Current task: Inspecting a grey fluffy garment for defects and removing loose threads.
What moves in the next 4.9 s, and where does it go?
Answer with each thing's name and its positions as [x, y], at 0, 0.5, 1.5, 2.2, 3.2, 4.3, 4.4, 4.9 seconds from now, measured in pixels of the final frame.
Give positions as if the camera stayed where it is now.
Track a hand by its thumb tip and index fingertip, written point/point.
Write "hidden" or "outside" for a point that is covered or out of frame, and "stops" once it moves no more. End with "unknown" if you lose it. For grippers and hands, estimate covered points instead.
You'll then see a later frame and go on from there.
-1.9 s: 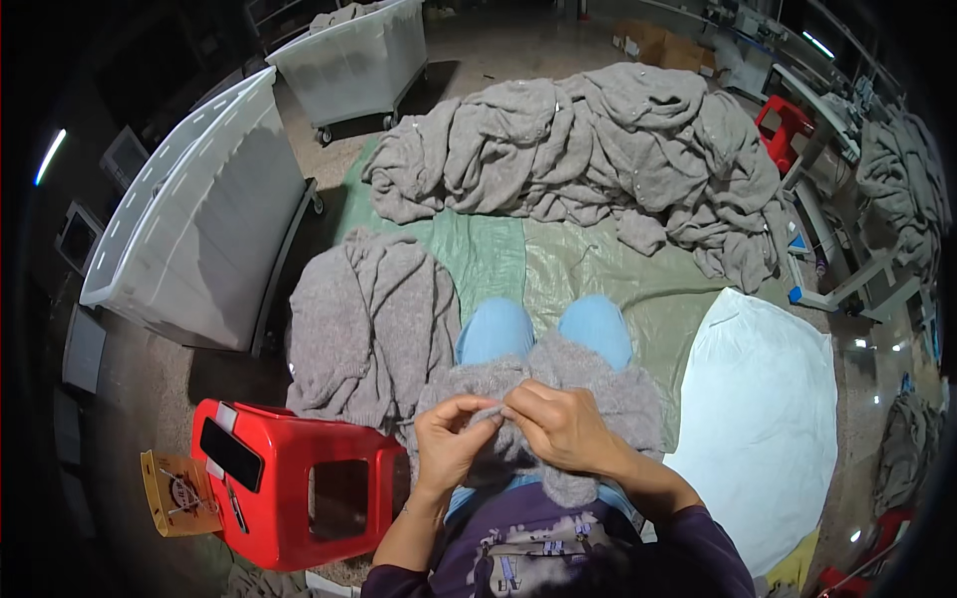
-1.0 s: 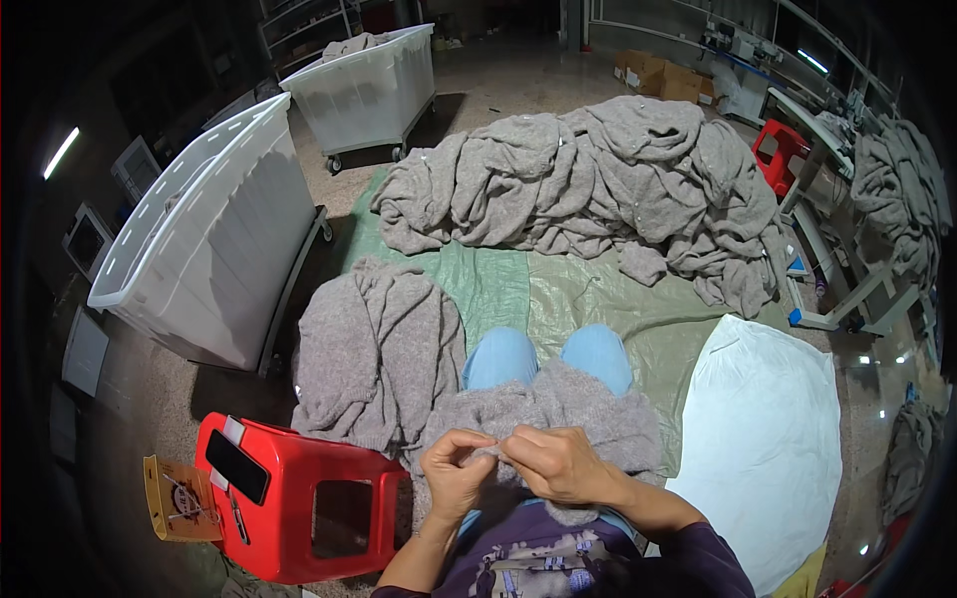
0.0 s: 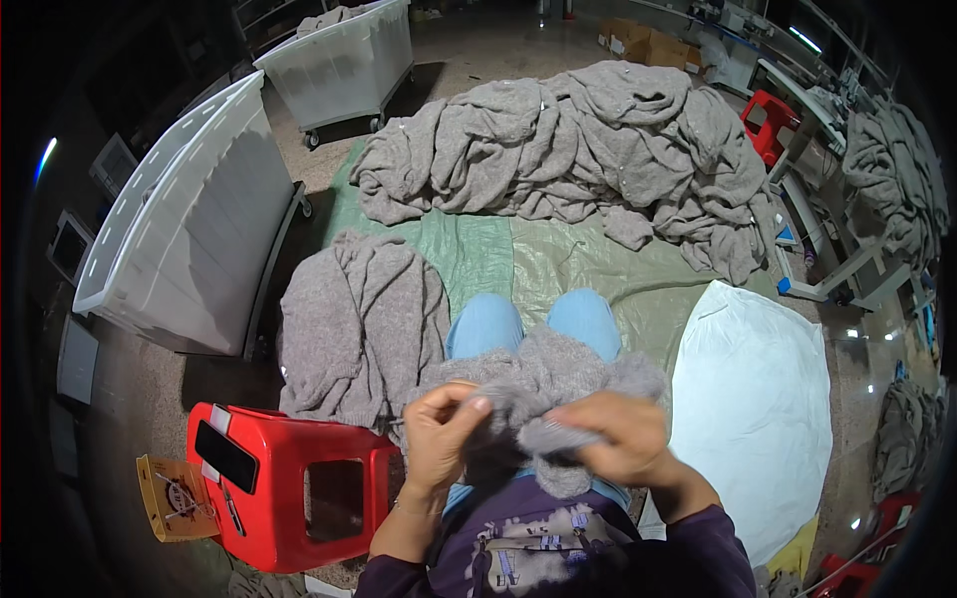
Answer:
grey fluffy knit garment: [535, 392] [532, 388] [530, 390] [529, 390] [524, 440] [412, 120] [394, 157] [394, 157]
left hand: [482, 405]/[484, 403] [483, 398]/[487, 395] [486, 420]/[478, 412] [480, 423]/[475, 409] [488, 555]/[477, 534] [420, 385]/[418, 385] [413, 399]/[401, 390] [385, 405]/[372, 397]
right hand: [582, 422]/[563, 406] [523, 421]/[506, 411] [518, 427]/[507, 411] [522, 422]/[506, 408] [593, 520]/[553, 508] [426, 218]/[415, 201] [463, 303]/[455, 292] [554, 447]/[548, 439]

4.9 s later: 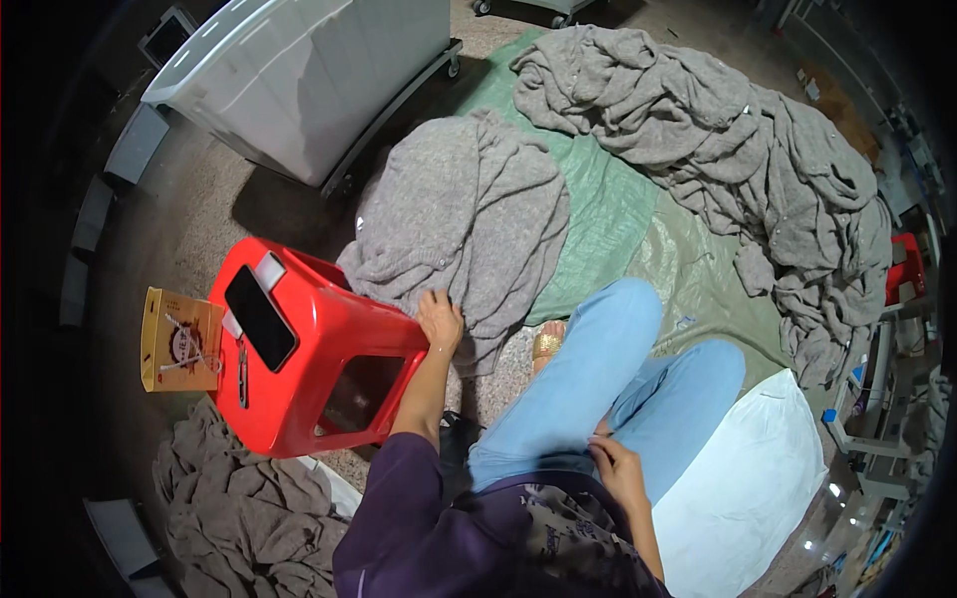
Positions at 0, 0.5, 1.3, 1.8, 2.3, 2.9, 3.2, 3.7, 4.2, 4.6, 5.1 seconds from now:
grey fluffy knit garment: [461, 224] [467, 226] [505, 261] [492, 280] [688, 349] [623, 458] [586, 438] [589, 444] [585, 441] [610, 451] [591, 443]
left hand: [449, 310]/[439, 296] [418, 271]/[409, 261] [533, 331]/[542, 312] [438, 328]/[443, 303] [464, 288]/[424, 221] [563, 400]/[559, 379] [539, 356]/[539, 342] [573, 422]/[601, 404] [566, 397]/[558, 389] [609, 425]/[616, 410] [574, 401]/[585, 389]
right hand: [597, 451]/[596, 439] [582, 449]/[586, 434] [571, 366]/[619, 314] [572, 376]/[543, 345] unknown

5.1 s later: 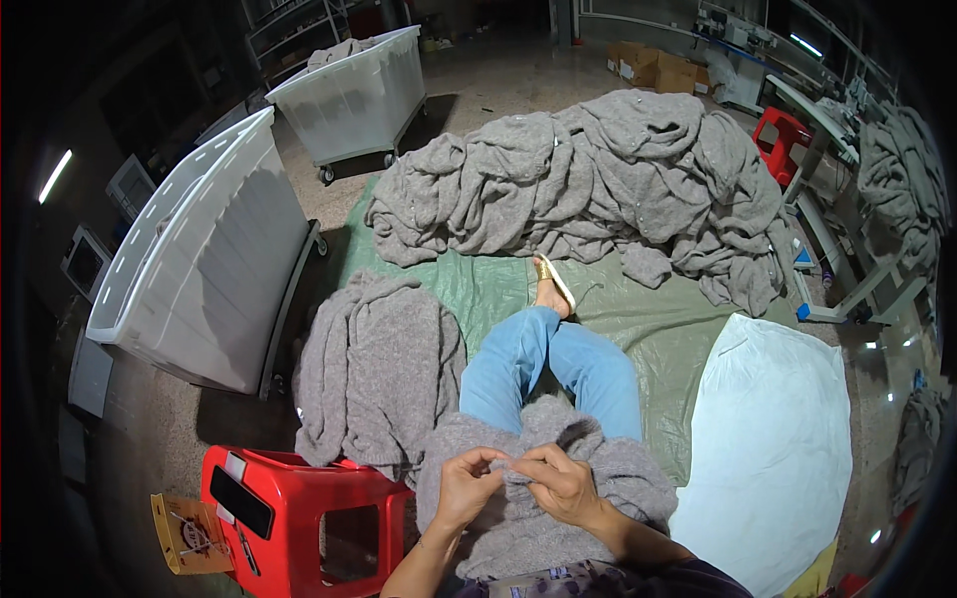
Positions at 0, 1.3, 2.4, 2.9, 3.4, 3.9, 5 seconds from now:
left hand: [504, 471]/[507, 457] [502, 450]/[509, 449] [503, 469]/[499, 461] [497, 470]/[498, 467] [515, 465]/[519, 446] [512, 468]/[520, 455] [532, 434]/[530, 430]
right hand: [534, 474]/[518, 462] [540, 481]/[533, 470] [524, 486]/[532, 474] [520, 490]/[536, 481] [550, 457]/[549, 437] [580, 466]/[575, 449] [541, 431]/[547, 429]

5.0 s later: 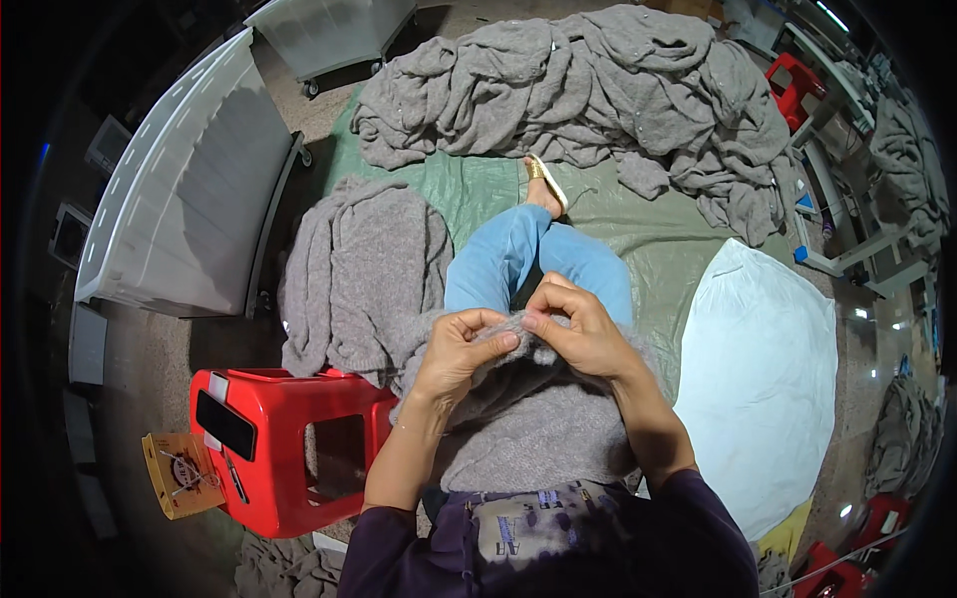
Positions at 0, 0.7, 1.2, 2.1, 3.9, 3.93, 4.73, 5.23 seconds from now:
left hand: [515, 330]/[513, 326] [500, 346]/[499, 337] [490, 358]/[493, 343] [441, 340]/[452, 344] [502, 354]/[505, 355] [503, 356]/[505, 355] [497, 371]/[495, 365] [459, 362]/[459, 361]
right hand: [525, 328]/[531, 325] [513, 340]/[520, 339] [509, 367]/[518, 360] [612, 365]/[611, 339] [536, 385]/[521, 364] [536, 385]/[521, 364] [515, 387]/[519, 371] [601, 336]/[600, 328]

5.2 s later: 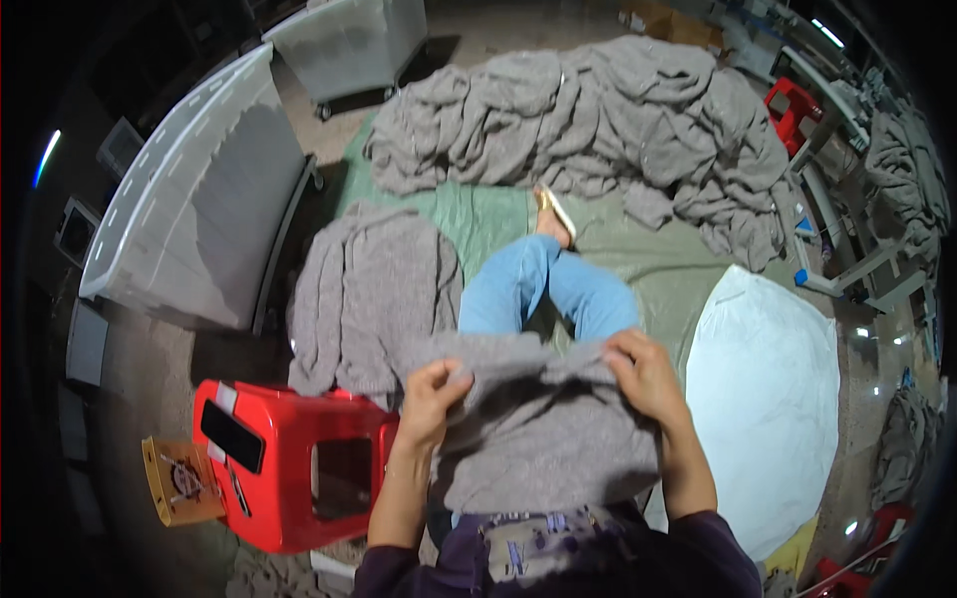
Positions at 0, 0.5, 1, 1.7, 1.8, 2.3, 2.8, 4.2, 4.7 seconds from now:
grey fluffy knit garment: [538, 426] [558, 431] [548, 433] [544, 434] [543, 435] [545, 433] [558, 428] [542, 427] [534, 430]
left hand: [476, 383]/[476, 382] [556, 384]/[559, 386] [539, 385]/[536, 377] [528, 390]/[525, 381] [527, 395]/[525, 384] [499, 387]/[498, 373] [502, 375]/[510, 378] [530, 407]/[532, 394] [490, 373]/[497, 374]
right hand: [612, 358]/[611, 351] [637, 352]/[628, 340] [548, 372]/[556, 377] [546, 381]/[549, 380] [545, 386]/[546, 384] [575, 400]/[572, 384] [656, 385]/[645, 365] [558, 392]/[549, 382] [571, 369]/[566, 328]

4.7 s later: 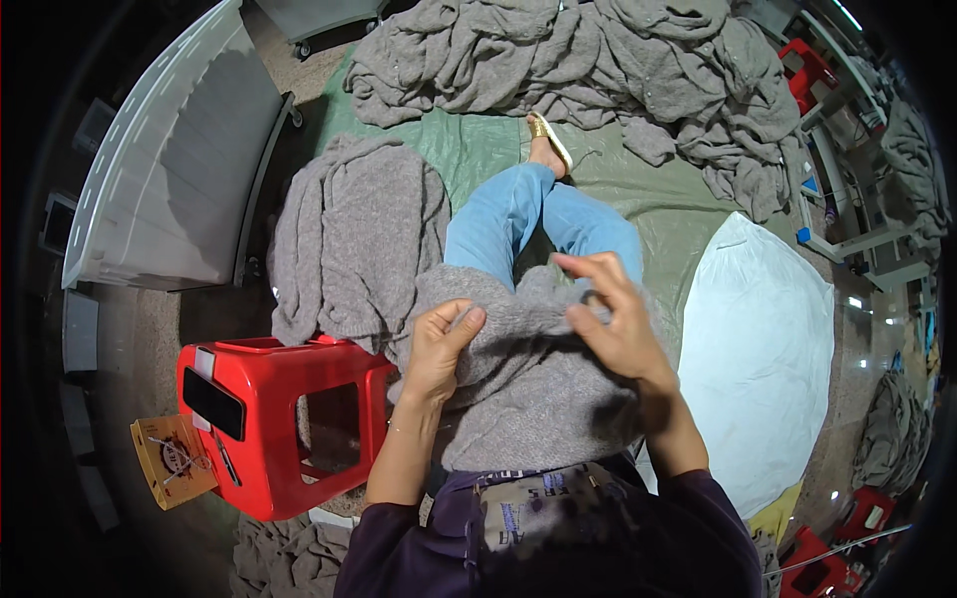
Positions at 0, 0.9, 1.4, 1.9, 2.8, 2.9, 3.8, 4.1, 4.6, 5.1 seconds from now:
left hand: [483, 310]/[490, 311] [519, 322]/[514, 311] [507, 315]/[503, 307] [475, 322]/[477, 320] [525, 331]/[529, 334] [530, 328]/[533, 331] [517, 317]/[520, 319] [515, 319]/[517, 320] [526, 326]/[526, 326] [516, 321]/[519, 323]
right hand: [574, 309]/[569, 262] [529, 310]/[535, 308] [523, 326]/[527, 320] [653, 316]/[641, 292] [578, 342]/[547, 317] [575, 339]/[547, 313] [571, 345]/[567, 323] [558, 359]/[557, 327] [574, 352]/[556, 333] [550, 353]/[538, 340]

